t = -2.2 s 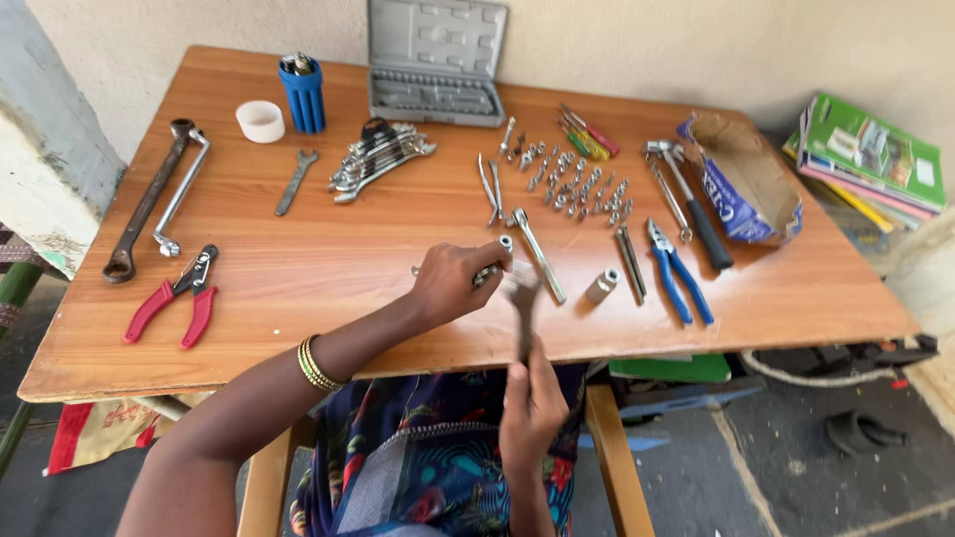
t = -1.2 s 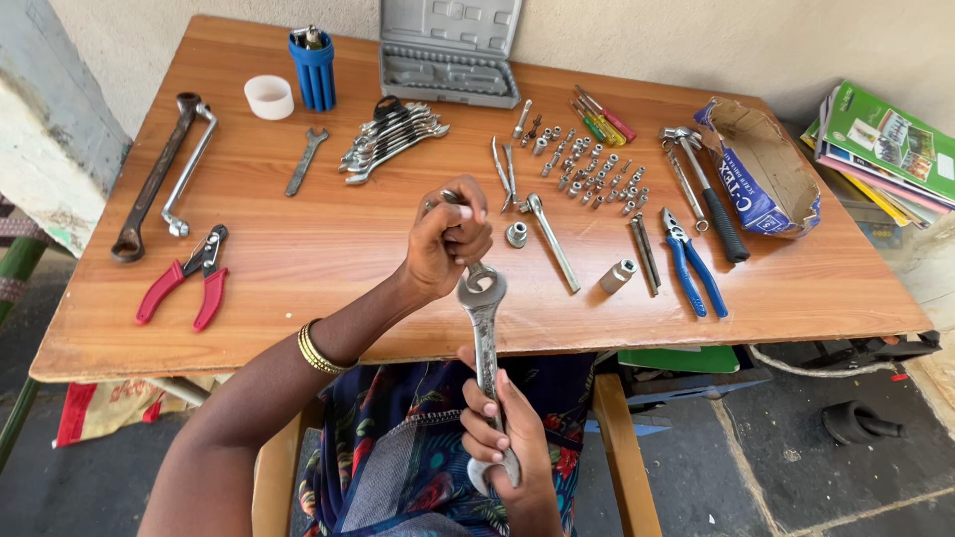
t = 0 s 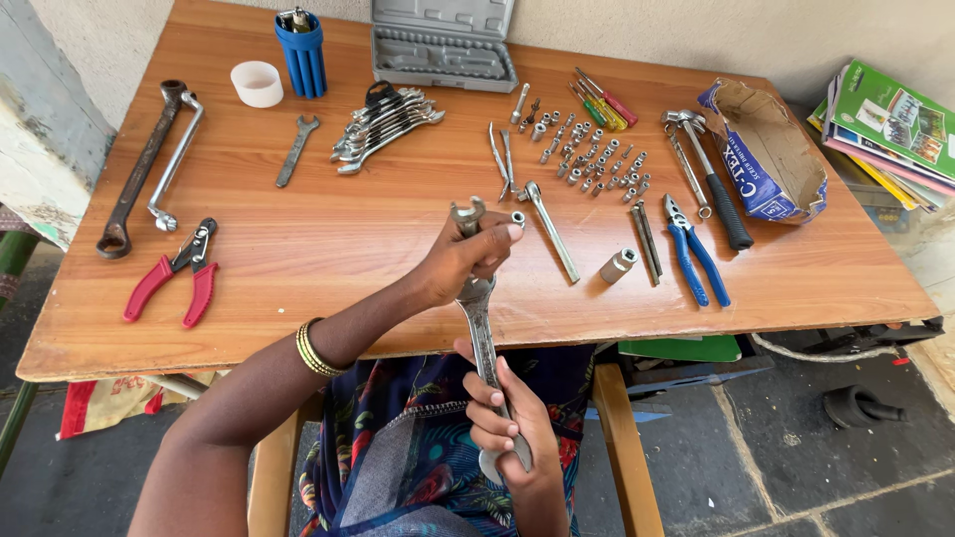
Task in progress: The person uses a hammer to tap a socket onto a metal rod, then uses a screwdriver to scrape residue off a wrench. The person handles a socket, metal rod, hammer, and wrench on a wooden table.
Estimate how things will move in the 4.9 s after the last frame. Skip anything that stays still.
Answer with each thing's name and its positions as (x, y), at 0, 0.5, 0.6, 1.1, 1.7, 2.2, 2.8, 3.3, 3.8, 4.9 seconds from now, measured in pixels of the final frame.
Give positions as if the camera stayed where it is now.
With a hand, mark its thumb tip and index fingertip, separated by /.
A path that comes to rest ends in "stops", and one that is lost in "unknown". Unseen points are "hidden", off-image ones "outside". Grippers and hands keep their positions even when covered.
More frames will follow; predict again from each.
left hand: (514, 231)/(481, 252) (527, 237)/(503, 263) (528, 234)/(501, 263) (532, 238)/(502, 267) (525, 235)/(509, 260) (529, 238)/(522, 256) (524, 222)/(497, 255) (535, 241)/(497, 267) (518, 227)/(496, 260) (513, 225)/(497, 264)

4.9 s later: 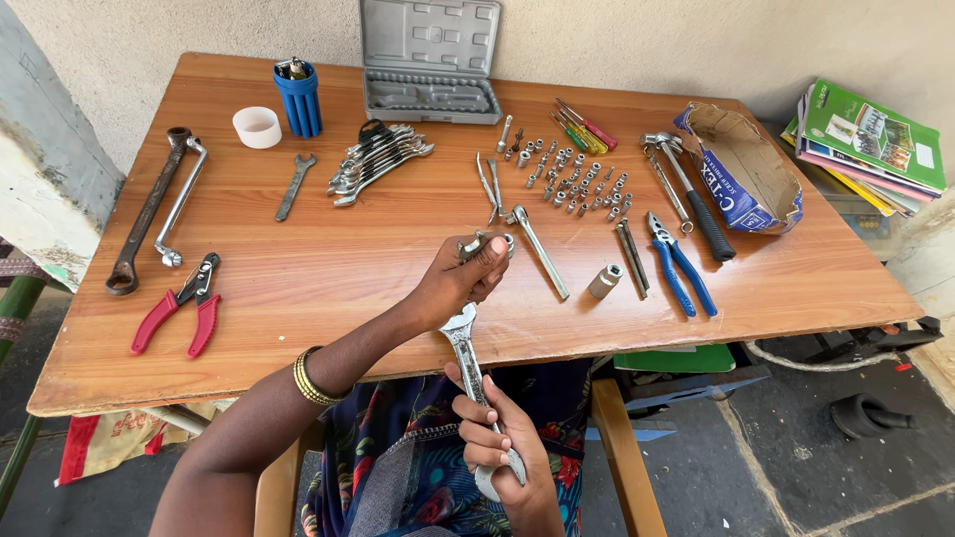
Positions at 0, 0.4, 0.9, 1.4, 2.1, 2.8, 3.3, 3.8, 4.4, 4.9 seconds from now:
left hand: (498, 240)/(486, 279) (506, 248)/(482, 275) (505, 246)/(484, 279) (516, 265)/(488, 288) (519, 271)/(479, 292) (510, 255)/(473, 282) (505, 251)/(489, 284) (506, 250)/(472, 275) (516, 266)/(491, 285) (503, 251)/(497, 277)

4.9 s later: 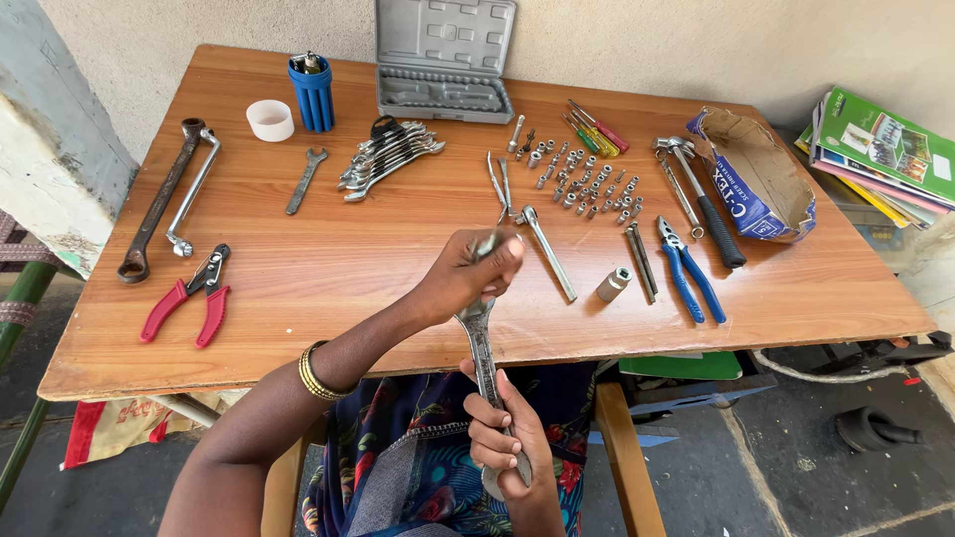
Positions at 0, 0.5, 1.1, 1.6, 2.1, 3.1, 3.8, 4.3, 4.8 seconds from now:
large open-end steel wrench: (486, 377) (483, 381) (484, 384) (486, 383) (488, 382) (490, 380) (487, 380) (498, 385) (508, 358)
left hand: (516, 250)/(509, 275) (526, 278)/(527, 280) (519, 266)/(501, 294) (519, 255)/(501, 285) (511, 255)/(503, 289) (524, 247)/(518, 275) (506, 246)/(503, 278) (518, 253)/(517, 285) (518, 254)/(503, 244)
right hand: (505, 377)/(465, 368) (501, 382)/(464, 371) (504, 383)/(465, 373) (506, 383)/(466, 373) (507, 383)/(468, 373) (512, 381)/(470, 372) (505, 382)/(467, 373) (516, 383)/(478, 372) (515, 356)/(486, 342)

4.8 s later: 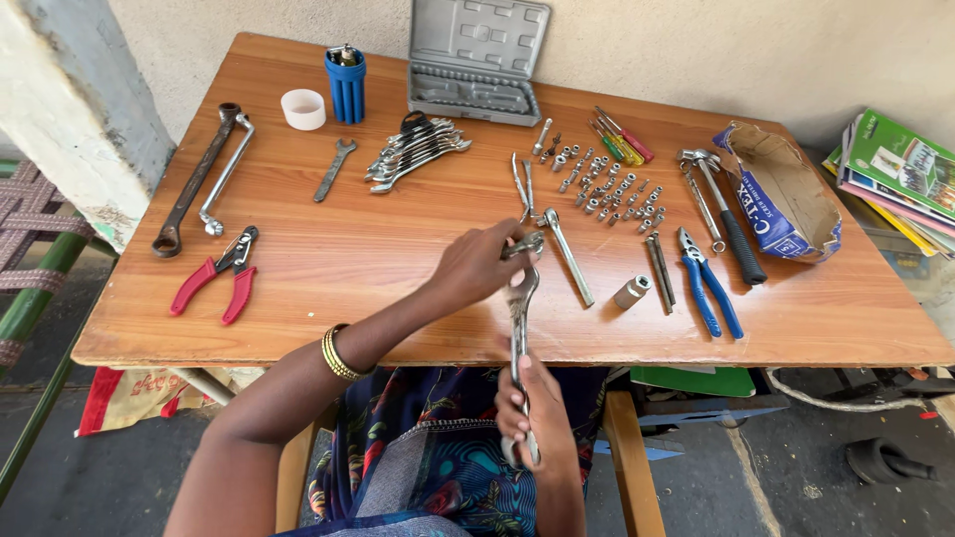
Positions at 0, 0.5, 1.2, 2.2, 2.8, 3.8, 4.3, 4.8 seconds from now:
large open-end steel wrench: (519, 359) (518, 298) (496, 258) (499, 258) (499, 262) (499, 265) stops
medium open-end steel wrench: (510, 252) (422, 210) (416, 220) (410, 230) stops
small flat gray single-ended spanner: (333, 170) (333, 170) (333, 170) (333, 170) (340, 165) (381, 144) (464, 195) (456, 185)
left hand: (535, 258)/(520, 247) (440, 204)/(442, 191) (437, 227)/(428, 210) (430, 179)/(419, 174) (323, 173)/(312, 164) (382, 118)/(365, 114) (476, 181)/(463, 172) (479, 180)/(462, 169)
right hand: (526, 358)/(498, 343) (512, 313)/(525, 285) (490, 268)/(506, 248) (493, 268)/(506, 258) (491, 269)/(505, 260) (490, 270)/(504, 260) (497, 268)/(505, 260) (556, 261)/(566, 247)

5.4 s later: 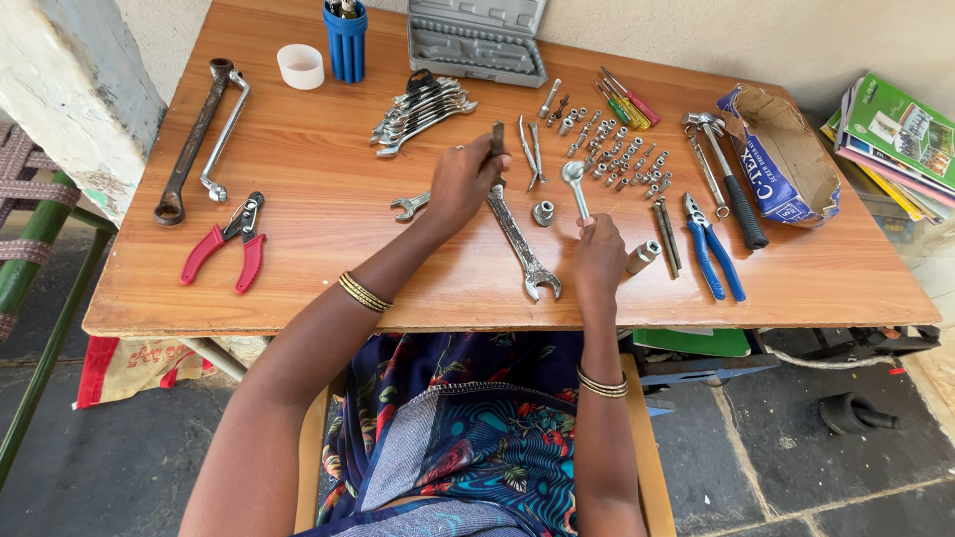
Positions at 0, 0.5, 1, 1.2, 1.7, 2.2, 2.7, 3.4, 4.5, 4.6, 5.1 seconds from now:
small flat gray single-ended spanner: (497, 154) (510, 162) (508, 162) (508, 161) (505, 156) (512, 161) (510, 168) (494, 182) (514, 163) stops
chrome ratchet handle: (585, 213) (582, 221) (590, 227) (587, 228) (584, 227) stops
claw hammer with black grip: (730, 179) (730, 179) (730, 179) (730, 179) (730, 179) (730, 179) (722, 172) (734, 173) (603, 245) (611, 220) (596, 234)
left hand: (507, 158)/(505, 157) (518, 174)/(511, 174) (518, 174)/(510, 178) (517, 174)/(509, 178) (512, 169)/(507, 174) (513, 181)/(505, 179) (511, 184)/(509, 183) (500, 192)/(495, 189) (510, 186)/(505, 182) stops
right hand: (589, 219)/(584, 226) (579, 225)/(585, 230) (583, 232)/(596, 232) (579, 233)/(594, 235) (575, 230)/(591, 227) (633, 233)/(635, 213) (733, 185)/(729, 185) (724, 175)/(743, 173) (586, 255)/(611, 198) (593, 237)/(629, 179) (583, 245)/(608, 182)

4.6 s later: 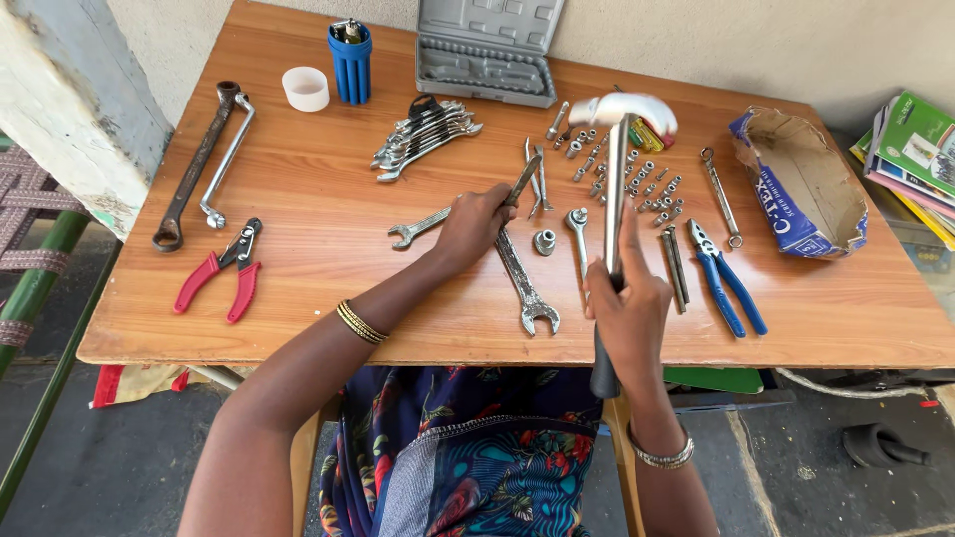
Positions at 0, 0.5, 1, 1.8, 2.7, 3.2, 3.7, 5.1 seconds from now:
small flat gray single-ended spanner: (521, 185) (522, 182) (516, 178) (519, 179) (521, 180) (523, 178) (524, 180) (501, 174)
claw hammer with black grip: (613, 246) (597, 261) (606, 257) (599, 245) (610, 260) (609, 264) (599, 266) (577, 310)
right hand: (593, 264)/(632, 206) (583, 272)/(610, 209) (590, 267)/(613, 203) (584, 253)/(609, 188) (589, 265)/(620, 198) (587, 273)/(614, 208) (580, 275)/(607, 208) (562, 309)/(590, 269)

